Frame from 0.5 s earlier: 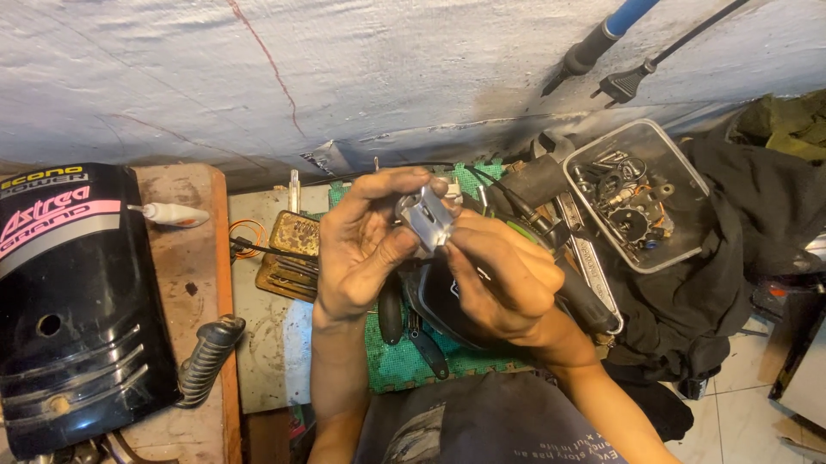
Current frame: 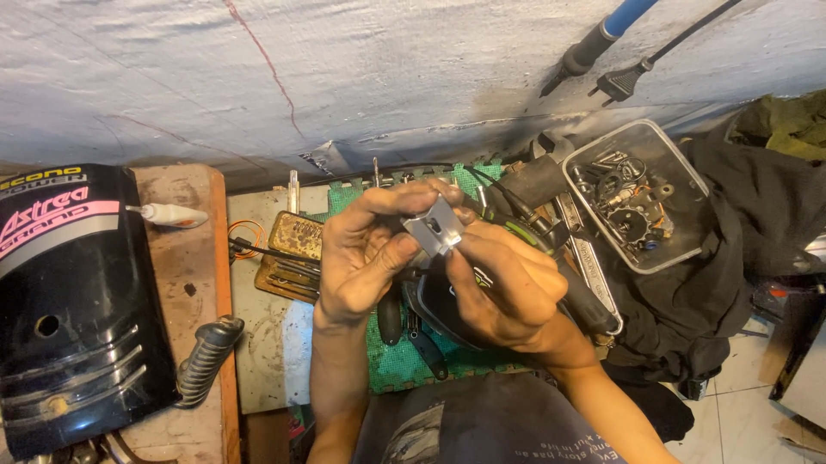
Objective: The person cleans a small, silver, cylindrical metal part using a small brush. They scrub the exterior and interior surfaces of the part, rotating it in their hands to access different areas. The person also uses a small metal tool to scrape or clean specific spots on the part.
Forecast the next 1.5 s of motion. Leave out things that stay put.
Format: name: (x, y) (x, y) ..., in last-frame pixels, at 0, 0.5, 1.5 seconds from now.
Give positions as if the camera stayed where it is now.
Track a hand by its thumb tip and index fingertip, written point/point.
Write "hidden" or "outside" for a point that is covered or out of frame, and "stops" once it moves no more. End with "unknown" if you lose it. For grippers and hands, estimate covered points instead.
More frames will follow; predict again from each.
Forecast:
left hand: (417, 242)/(425, 203) (407, 224)/(409, 182) (441, 248)/(427, 212)

